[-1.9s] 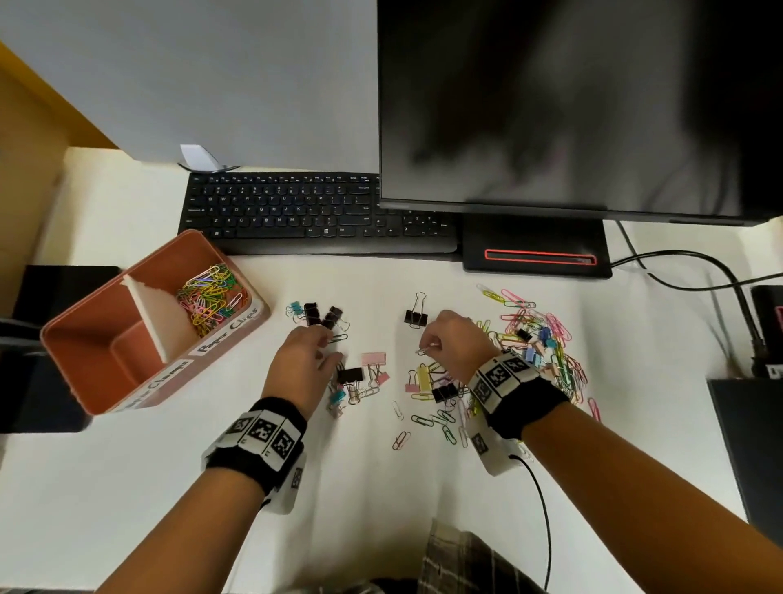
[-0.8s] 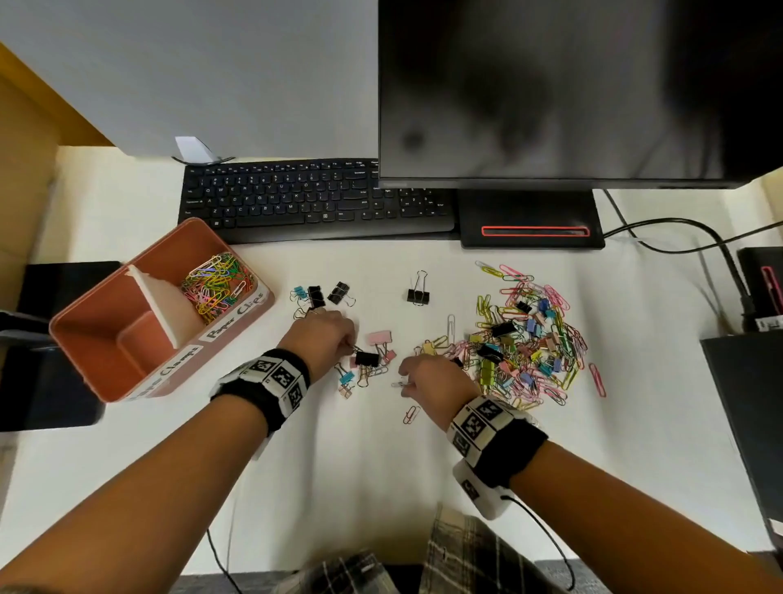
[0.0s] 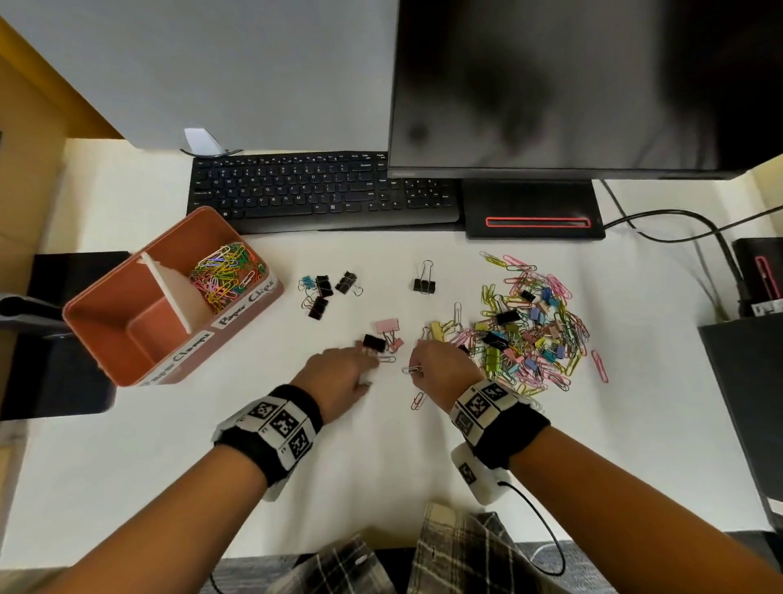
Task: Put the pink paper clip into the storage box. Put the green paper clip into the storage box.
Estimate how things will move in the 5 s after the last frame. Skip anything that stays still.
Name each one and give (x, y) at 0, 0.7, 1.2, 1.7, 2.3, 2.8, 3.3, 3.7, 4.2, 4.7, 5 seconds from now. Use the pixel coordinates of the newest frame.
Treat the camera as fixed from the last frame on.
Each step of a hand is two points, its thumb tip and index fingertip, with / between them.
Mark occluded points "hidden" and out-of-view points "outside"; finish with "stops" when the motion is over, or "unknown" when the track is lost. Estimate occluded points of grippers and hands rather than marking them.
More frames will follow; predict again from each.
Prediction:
left hand: (370, 381)/(379, 357) (379, 358)/(373, 355) (375, 366)/(375, 363) (437, 359)/(440, 348) (413, 359)/(417, 359) (427, 436)/(431, 425) (398, 390)/(402, 388) (383, 384)/(388, 382) (193, 261)/(185, 240) (357, 341)/(349, 330) (428, 368)/(415, 358)
right hand: (419, 365)/(414, 366) (422, 401)/(416, 398) (434, 404)/(423, 388) (472, 399)/(473, 396) (467, 374)/(455, 371) (451, 385)/(446, 380) (442, 371)/(427, 368) (438, 357)/(428, 353) (223, 253)/(211, 245) (407, 345)/(397, 342) (518, 405)/(502, 378)

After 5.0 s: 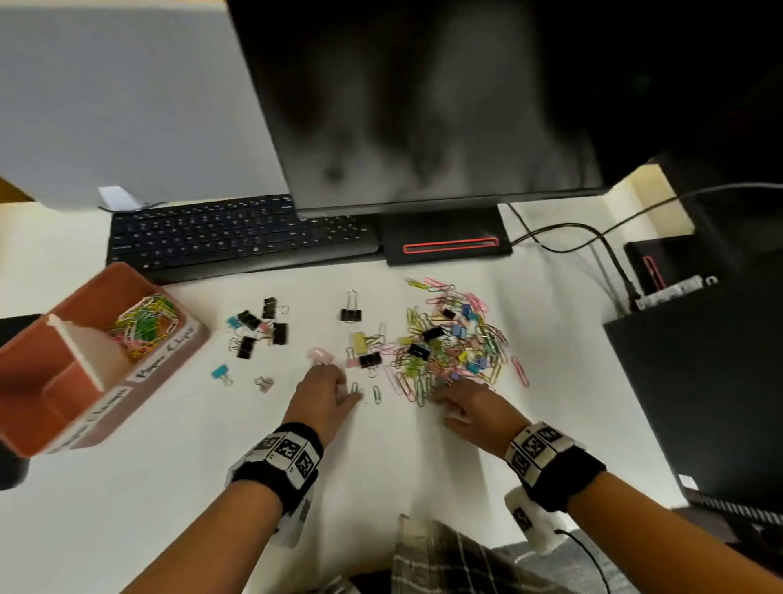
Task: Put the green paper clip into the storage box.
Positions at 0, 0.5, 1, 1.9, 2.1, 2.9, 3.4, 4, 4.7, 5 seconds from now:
black binder clip: (369, 360) (369, 360) (369, 360) (369, 360) (369, 360) (369, 360) (369, 360) (369, 360) (335, 325) (309, 323)
left hand: (359, 394)/(346, 386) (363, 405)/(370, 388) (364, 395)/(364, 396) (375, 385)/(375, 381) (365, 377)/(369, 376) (289, 368)/(293, 365) (112, 331)/(118, 330) (321, 371)/(326, 349) (321, 333)/(328, 327) (373, 360)/(371, 344)
right hand: (446, 419)/(431, 394) (452, 419)/(432, 381) (429, 392)/(423, 387) (417, 388)/(414, 386) (422, 381)/(417, 385) (386, 372)/(381, 376) (127, 313)/(122, 300) (376, 367)/(382, 341) (440, 335)/(435, 324) (392, 336)/(392, 311)

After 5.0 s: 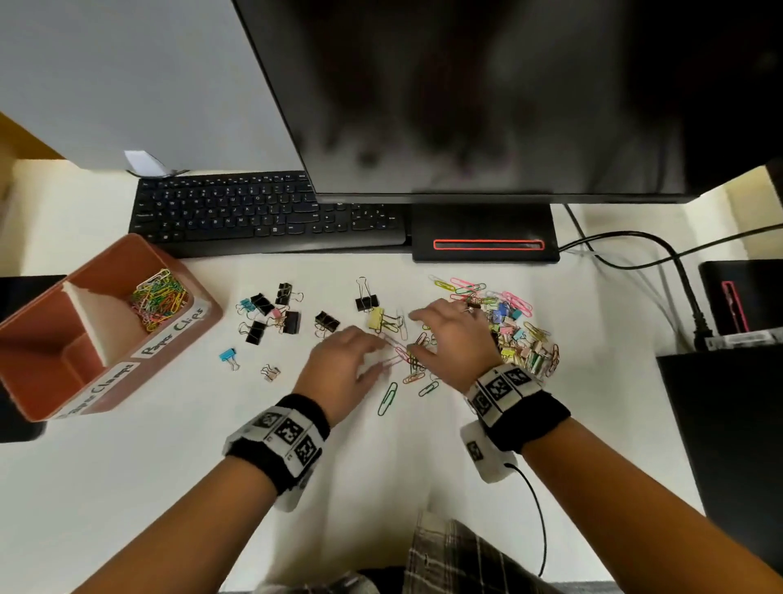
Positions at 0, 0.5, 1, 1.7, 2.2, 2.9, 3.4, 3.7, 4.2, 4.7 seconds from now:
pink paper clip: (390, 361) (373, 348) (366, 339) (356, 324) (365, 316) (372, 344) (375, 382) (373, 380) (370, 389) hidden
pink paper clip: hidden (399, 364) (399, 364) (391, 367) (396, 342) (399, 346) (430, 410) (417, 402) (415, 395) (405, 384)
yellow binder clip: (376, 318) (377, 321) (373, 322) (324, 324) (325, 319) (327, 312) stops
left hand: (382, 366)/(382, 348) (364, 357)/(362, 344) (360, 338)/(374, 307) (320, 341)/(325, 315) (354, 326)/(364, 307) (366, 346)/(366, 345) (372, 392)/(363, 369) (360, 385)/(364, 382) (365, 394)/(356, 396) (380, 396)/(377, 395)
right hand: (406, 343)/(410, 314) (396, 339)/(396, 328) (413, 346)/(411, 344) (393, 364)/(397, 363) (403, 339)/(393, 323) (408, 344)/(405, 341) (434, 415)/(427, 409) (423, 402)/(420, 400) (422, 394)/(417, 386) (410, 389)/(397, 375)

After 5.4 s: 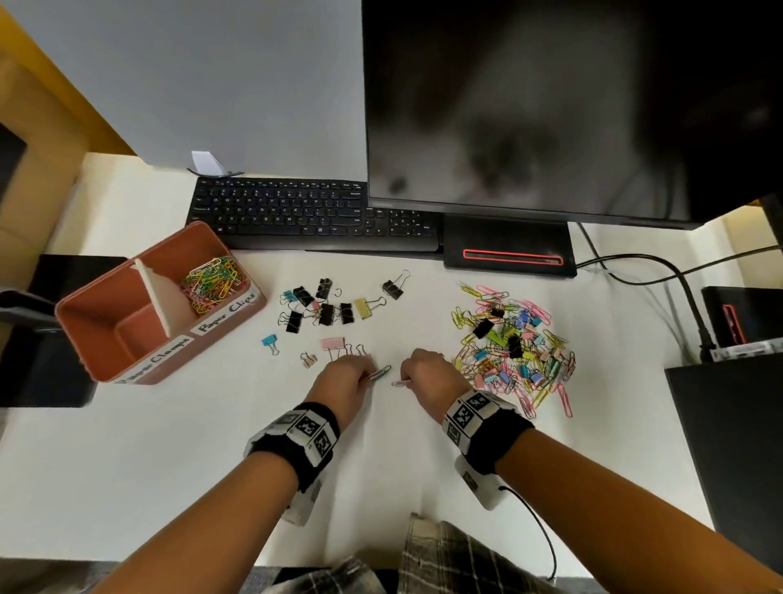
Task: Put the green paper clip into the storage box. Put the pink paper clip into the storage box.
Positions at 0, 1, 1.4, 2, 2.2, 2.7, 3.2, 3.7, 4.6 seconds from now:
black binder clip: (483, 328) (483, 328) (483, 328) (483, 328) (483, 328) (478, 324) (459, 312) stops
left hand: (368, 376)/(373, 376) (227, 287)/(234, 287) (431, 372)/(436, 356) (400, 380)/(402, 380) (417, 363)/(421, 363) (467, 336)/(467, 341) (438, 336)/(441, 334) (448, 347)/(446, 342) (445, 345)/(448, 340)
right hand: (412, 378)/(407, 375) (284, 306)/(286, 310) (499, 449)/(492, 418) (507, 436)/(500, 434) (518, 417)/(500, 410) (516, 383)/(507, 351) (526, 374)/(516, 358) (541, 388)/(531, 378) (520, 368)/(514, 362)

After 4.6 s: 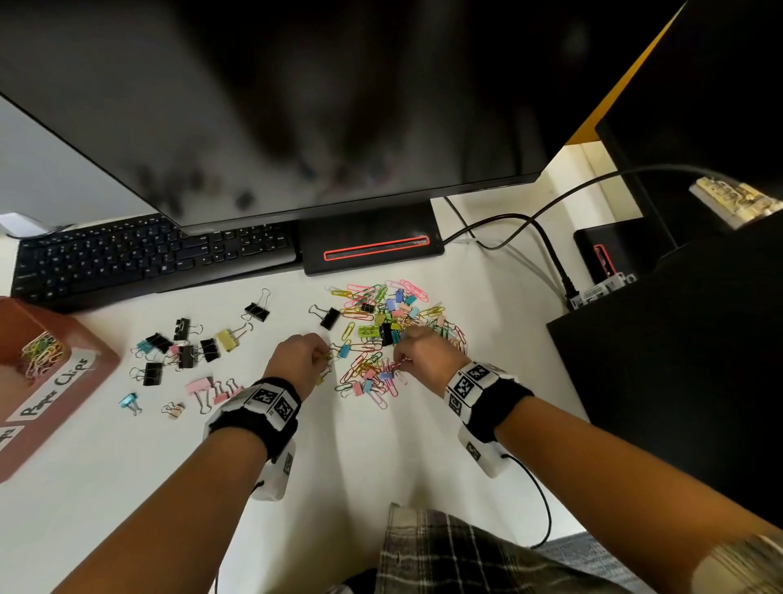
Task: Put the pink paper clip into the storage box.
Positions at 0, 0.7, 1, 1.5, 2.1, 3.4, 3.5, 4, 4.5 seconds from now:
pink paper clip: hidden hidden hidden hidden hidden (381, 402) (385, 400) (361, 395) (367, 396)
left hand: (319, 358)/(325, 350) (310, 354)/(316, 351) (238, 355)/(240, 352) outside (194, 373)/(200, 350) (330, 363)/(331, 360) (336, 382)/(338, 379) (329, 392)/(334, 383) (322, 384)/(323, 379)
right hand: (399, 362)/(396, 356) (392, 363)/(391, 365) (334, 340)/(335, 341) (0, 354)/outside (340, 399)/(342, 378) (393, 400)/(392, 396) (398, 399)/(397, 397) (367, 393)/(359, 386) (403, 384)/(392, 360)

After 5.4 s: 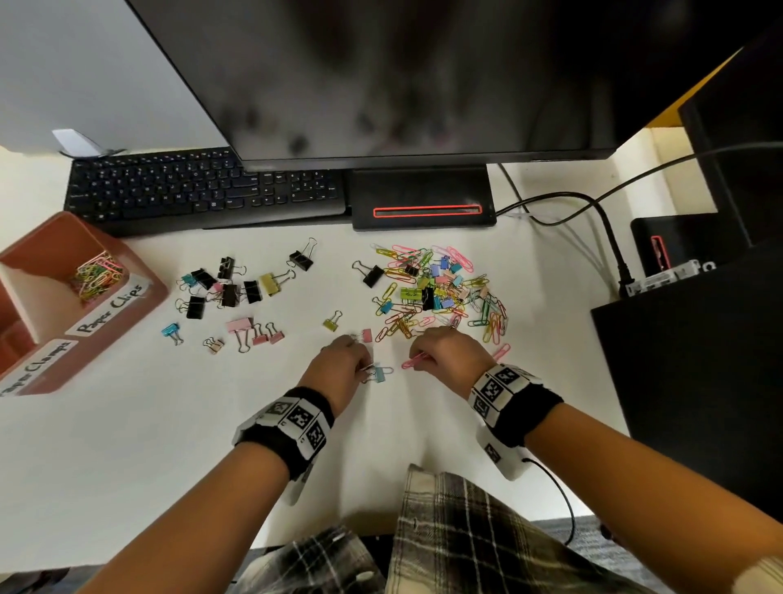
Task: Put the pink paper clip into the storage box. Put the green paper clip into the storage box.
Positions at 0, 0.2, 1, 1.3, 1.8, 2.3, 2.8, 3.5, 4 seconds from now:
pink paper clip: (414, 360) (409, 359) (373, 342) (227, 292) hidden hidden hidden hidden hidden
left hand: (366, 371)/(366, 368) (366, 370)/(366, 367) (293, 351)/(288, 354) (119, 292)/(103, 300) (10, 284)/(27, 242) (312, 285)/(316, 259) (383, 285)/(396, 260) (379, 298)/(380, 289) (347, 291)/(352, 290)
right hand: (413, 362)/(414, 356) (411, 356)/(408, 352) (378, 339)/(373, 339) (238, 285)/(240, 291) (57, 289)/(53, 261) (427, 269)/(431, 255) (414, 297)/(416, 263) (395, 312)/(392, 287) (404, 295)/(401, 294)

